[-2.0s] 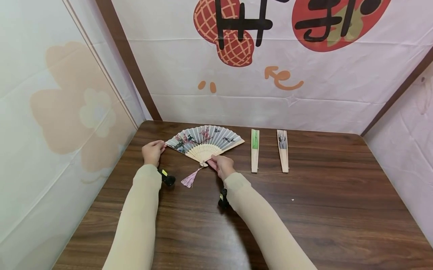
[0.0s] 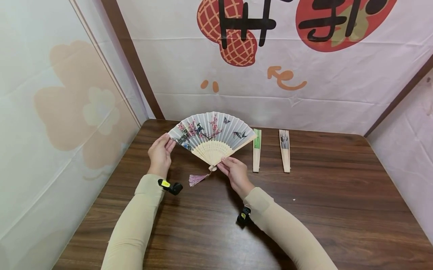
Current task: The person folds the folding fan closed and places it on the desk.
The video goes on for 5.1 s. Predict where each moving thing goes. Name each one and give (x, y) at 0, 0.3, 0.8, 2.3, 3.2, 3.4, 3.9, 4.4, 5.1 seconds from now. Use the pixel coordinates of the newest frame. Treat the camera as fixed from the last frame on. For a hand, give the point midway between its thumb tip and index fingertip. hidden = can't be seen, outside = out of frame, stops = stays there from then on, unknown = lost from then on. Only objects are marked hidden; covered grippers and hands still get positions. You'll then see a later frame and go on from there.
floral folding fan with pink tassel: (212, 139) (214, 140) (213, 142) (214, 145) (213, 148) (213, 149) (212, 150) stops
left hand: (160, 133) (162, 133) (163, 133) (169, 132) (173, 132) (173, 132) (174, 133) (176, 130) (178, 131)
right hand: (213, 158) (214, 159) (214, 159) (213, 163) (211, 167) (210, 167) (210, 167) stops

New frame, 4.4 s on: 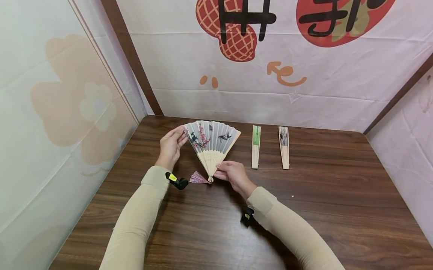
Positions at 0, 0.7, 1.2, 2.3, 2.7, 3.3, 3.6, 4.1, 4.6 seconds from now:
left hand: (174, 127) (177, 127) (179, 127) (184, 129) (184, 129) (187, 130) (188, 131) stops
right hand: (208, 165) (207, 166) (205, 167) (204, 170) (203, 170) (202, 172) stops

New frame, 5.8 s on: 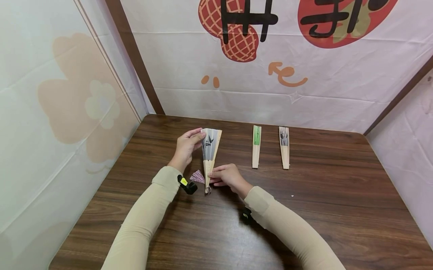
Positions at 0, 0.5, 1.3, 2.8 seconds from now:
floral folding fan with pink tassel: (210, 155) (210, 156) (210, 156) (227, 136)
left hand: (195, 131) (197, 131) (199, 132) (213, 147)
right hand: (199, 174) (198, 174) (198, 174) (217, 147)

